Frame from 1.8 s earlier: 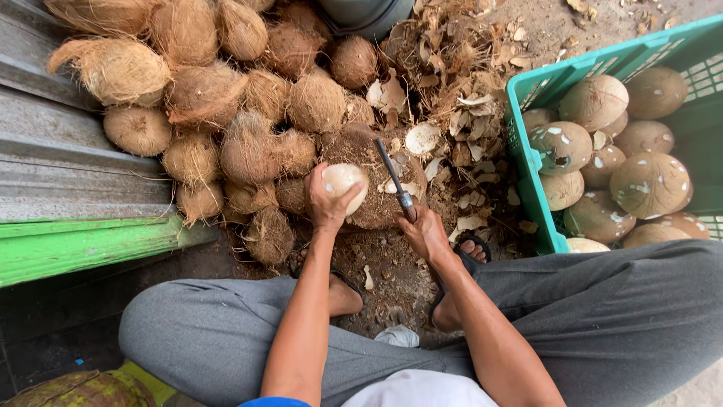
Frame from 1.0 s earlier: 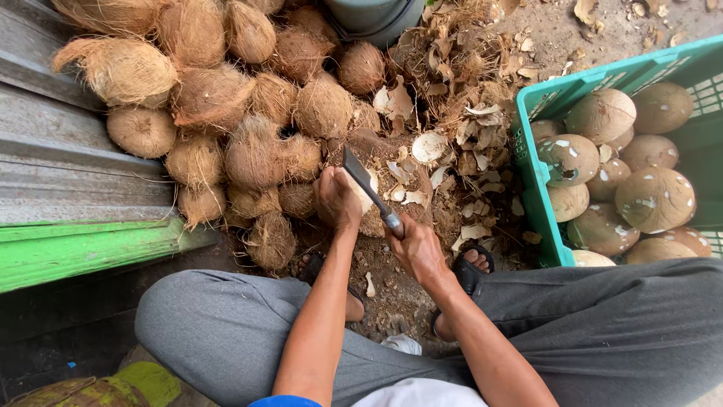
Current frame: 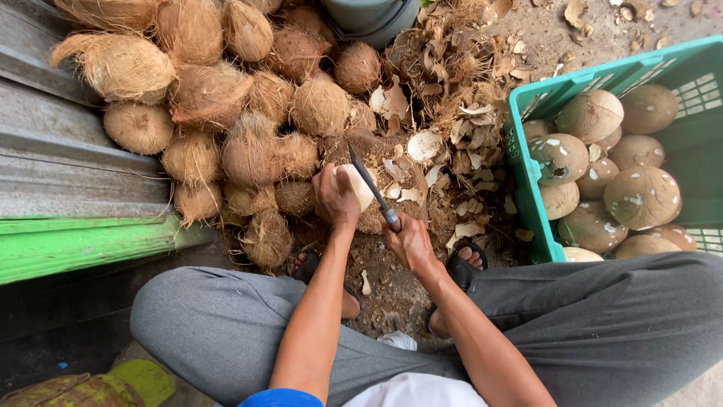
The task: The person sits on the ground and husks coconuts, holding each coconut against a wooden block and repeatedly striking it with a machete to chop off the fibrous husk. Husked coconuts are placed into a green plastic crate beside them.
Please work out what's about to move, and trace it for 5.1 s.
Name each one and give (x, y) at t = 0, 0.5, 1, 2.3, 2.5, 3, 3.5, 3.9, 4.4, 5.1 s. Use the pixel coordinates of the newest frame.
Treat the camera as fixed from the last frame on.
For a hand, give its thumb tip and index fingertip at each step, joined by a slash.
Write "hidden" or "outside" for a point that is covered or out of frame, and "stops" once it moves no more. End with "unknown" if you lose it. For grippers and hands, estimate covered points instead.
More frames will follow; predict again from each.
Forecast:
machete: (376, 193) (400, 185) (418, 176) (402, 188) (392, 187) (386, 199) (397, 192) (387, 191) (399, 183) (402, 184)
left hand: (342, 170)/(335, 167) (355, 183)/(317, 173) (347, 188)/(317, 158) (339, 168)/(344, 174) (342, 168)/(344, 169) (342, 172)/(341, 168) (350, 173)/(347, 166) (351, 176)/(348, 173) (349, 177)/(347, 174) (346, 174)/(343, 169)
right hand: (393, 223)/(396, 235) (403, 219)/(413, 230) (411, 210)/(419, 222) (389, 221)/(399, 237) (388, 222)/(398, 236) (386, 230)/(400, 244) (392, 227)/(400, 229) (389, 230)/(392, 235) (393, 225)/(398, 240) (391, 223)/(401, 239)

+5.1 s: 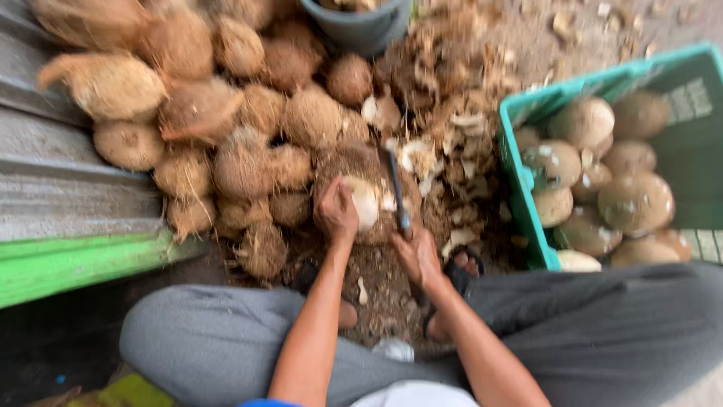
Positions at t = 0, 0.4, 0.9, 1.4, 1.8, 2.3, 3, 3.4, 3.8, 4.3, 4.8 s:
pale husked coconut: (355, 203) (354, 203) (347, 205) (354, 207) (350, 204) (349, 205) (342, 209) (345, 212) (345, 208) (346, 211) (340, 210)
machete: (398, 192) (397, 194) (377, 208) (385, 210) (383, 203) (393, 203) (378, 210) (374, 213) (389, 201) (375, 216) (377, 215)
right hand: (387, 231)/(397, 247) (386, 233)/(395, 247) (373, 240)/(393, 255) (385, 248)/(392, 260) (383, 239)/(393, 249) (388, 236)/(401, 249) (378, 241)/(385, 251) (376, 241)/(387, 256) (380, 234)/(387, 248) (382, 239)/(389, 252) (376, 246)/(388, 256)

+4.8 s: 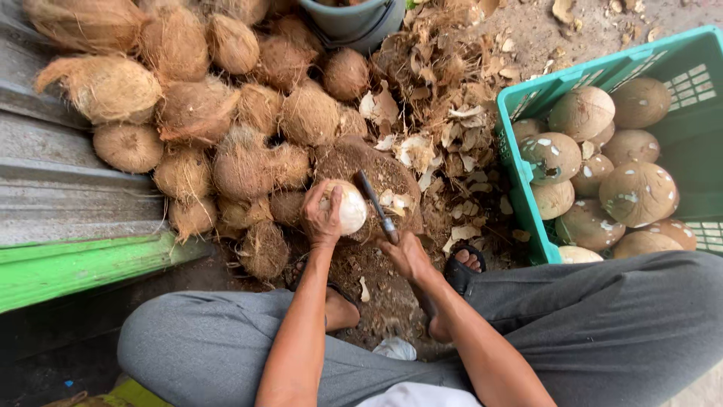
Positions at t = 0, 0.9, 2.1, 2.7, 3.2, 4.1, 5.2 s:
left hand: (339, 188)/(330, 181) (340, 189)/(331, 180) (347, 192)/(330, 179) (348, 192)/(328, 178) (348, 193)/(328, 183) (340, 195)/(323, 183) (327, 179)/(323, 184)
right hand: (378, 241)/(390, 252) (378, 238)/(383, 245) (375, 240)/(390, 254) (374, 242)/(386, 252) (378, 244)/(392, 254) (379, 241)/(386, 248) (391, 234)/(393, 242)

